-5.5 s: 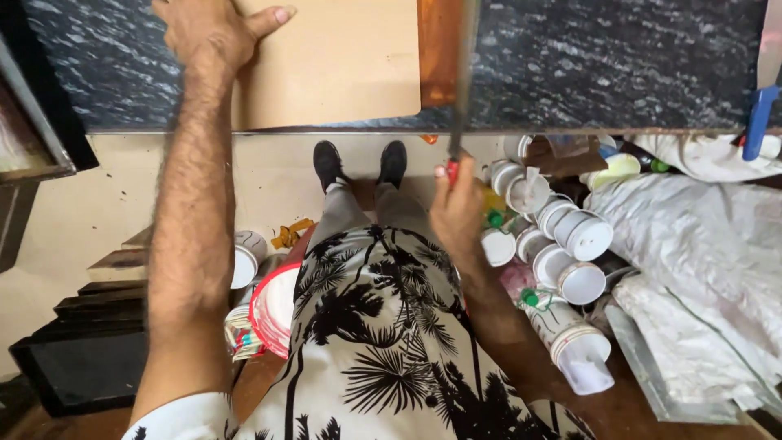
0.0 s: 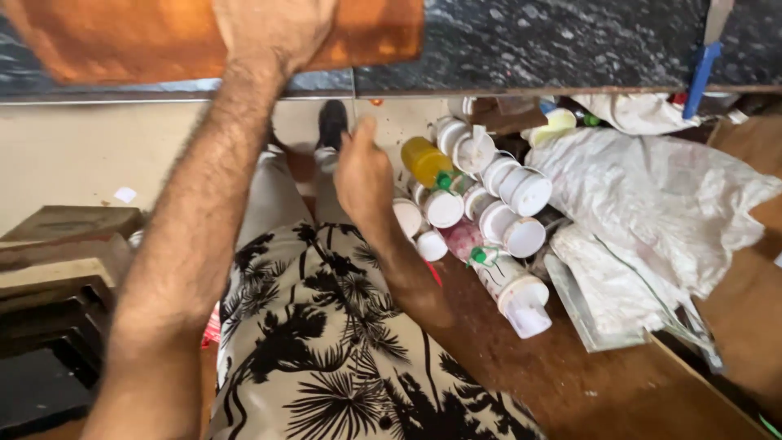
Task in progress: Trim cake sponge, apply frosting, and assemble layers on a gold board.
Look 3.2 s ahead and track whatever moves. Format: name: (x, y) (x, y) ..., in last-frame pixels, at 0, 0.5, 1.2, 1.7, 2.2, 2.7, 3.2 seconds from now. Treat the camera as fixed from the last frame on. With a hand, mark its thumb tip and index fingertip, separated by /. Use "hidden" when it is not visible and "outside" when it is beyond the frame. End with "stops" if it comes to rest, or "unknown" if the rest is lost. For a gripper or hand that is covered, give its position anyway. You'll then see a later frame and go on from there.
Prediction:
large square brown sponge cake: (183, 37) (183, 37) (183, 37) outside outside outside outside
long red-handled cake knife: (354, 86) (342, 46) outside outside outside outside outside
right hand: (344, 127)/(361, 118) (341, 133)/(359, 123) (334, 140)/(351, 148) (306, 108)/(316, 132) (297, 98)/(306, 111) (278, 104)/(292, 93) (336, 130)/(350, 119)

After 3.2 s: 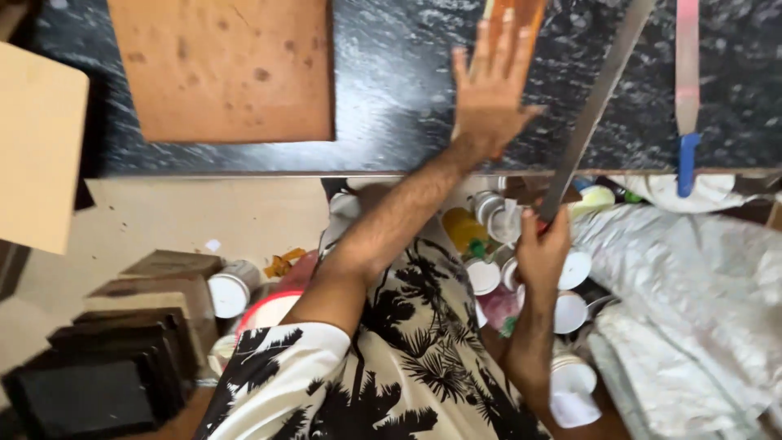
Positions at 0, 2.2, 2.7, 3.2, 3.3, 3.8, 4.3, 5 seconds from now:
large square brown sponge cake: (226, 64) (226, 64) (226, 64) (226, 64) (226, 64) (226, 64) (226, 64) (336, 80)
thick brown sponge strip: (513, 31) hidden hidden hidden (471, 96) (521, 59) (585, 132) (585, 132)
long red-handled cake knife: (599, 104) (571, 83) (544, 91) (579, 102) (663, 112) (556, 284) stops
blue-handled palette knife: (688, 92) (688, 92) (688, 92) (688, 92) (688, 92) outside outside (647, 144)
right hand: (528, 209)/(539, 203) (475, 152)/(485, 146) (473, 177)/(488, 167) (488, 186)/(497, 183) (518, 176)/(520, 174) (733, 173)/outside outside (602, 216)/(615, 181)

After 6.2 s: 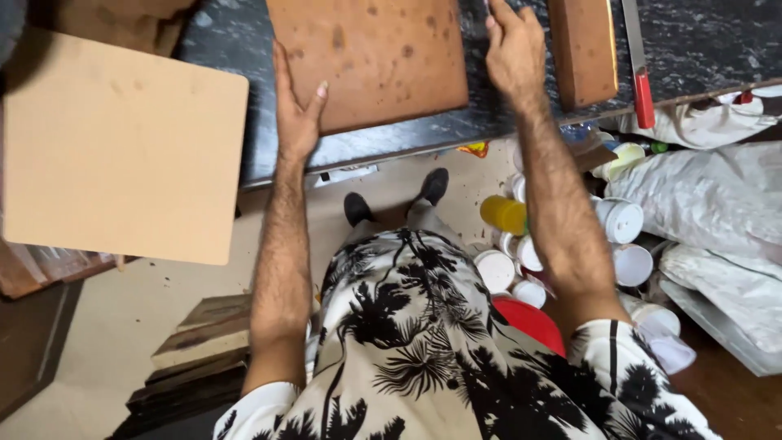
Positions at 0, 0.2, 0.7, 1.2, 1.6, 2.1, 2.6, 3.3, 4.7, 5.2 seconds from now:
large square brown sponge cake: (369, 55) (377, 74) (355, 58) stops
long thin yellow sponge slice: (608, 56) (608, 56) (608, 56) (608, 56) (608, 56) (608, 56) (608, 56) (622, 33) (440, 79) (439, 90)
blue-handled palette knife: (487, 6) (464, 59) (478, 67) (434, 11) (446, 18) (460, 27) (477, 72) (707, 20) stops
left hand: (326, 88)/(278, 45) (327, 90)/(280, 45) (320, 91)/(274, 49) (312, 91)/(265, 46) (309, 89)/(262, 46) (304, 87)/(260, 46) (299, 85)/(253, 44) (519, 115)/(505, 74) (448, 116)/(441, 108) (450, 116)/(446, 108)
right hand: (489, 29)/outside (499, 102)/(488, 74) (486, 122)/(482, 90) (442, 49)/(439, 12) (457, 32)/(456, 9) (452, 56)/(455, 25) (479, 134)/(480, 101) (575, 90)/(597, 74) unknown

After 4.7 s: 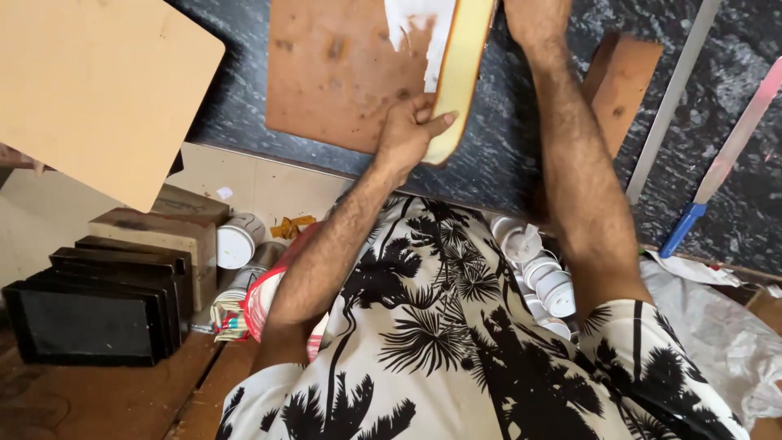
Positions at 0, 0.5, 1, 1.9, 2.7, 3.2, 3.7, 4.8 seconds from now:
long thin yellow sponge slice: (462, 73) (455, 85) (456, 77) (475, 0) outside (501, 13) outside (496, 268)
short yellow sponge piece: hidden hidden hidden (421, 84) outside outside outside hidden
left hand: (453, 116)/(451, 103) (455, 117)/(455, 106) (455, 110)/(455, 103) (429, 92)/(429, 50) (449, 13)/outside (450, 27)/outside (443, 29)/outside (192, 192)/(137, 145)

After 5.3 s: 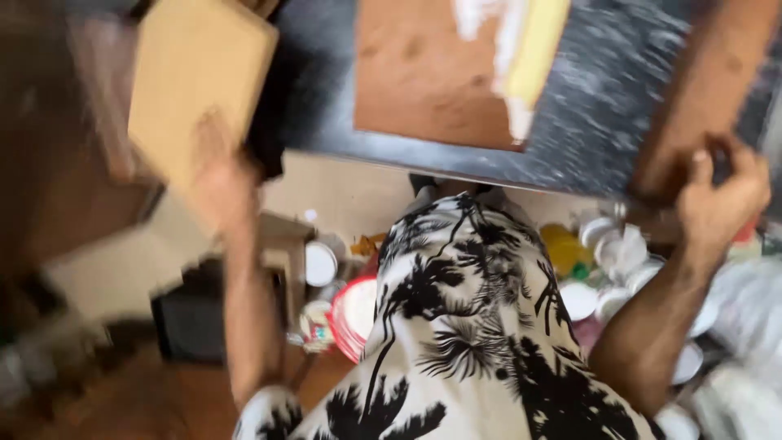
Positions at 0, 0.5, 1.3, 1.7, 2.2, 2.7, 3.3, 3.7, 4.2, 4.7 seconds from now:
square gold cake board with tan back: (195, 98) (442, 129) outside outside outside outside (335, 304) (338, 266) (430, 258) (499, 270)
large square brown sponge cake: (440, 67) (440, 67) (440, 67) (440, 67) (440, 67) (440, 67) (540, 157) (539, 181) (605, 180) (613, 153)
long thin yellow sponge slice: (538, 49) (538, 49) (538, 49) (538, 49) (538, 49) (538, 49) (538, 49) (644, 165) (716, 157) (687, 115)
short yellow sponge piece: hidden hidden hidden hidden hidden hidden hidden (607, 113) (665, 97) (642, 67)
right hand: (706, 162)/(722, 144) outside outside outside outside outside (716, 198)/(683, 189) (713, 202)/(625, 198) (696, 182)/(661, 172) (618, 171)/(633, 143)

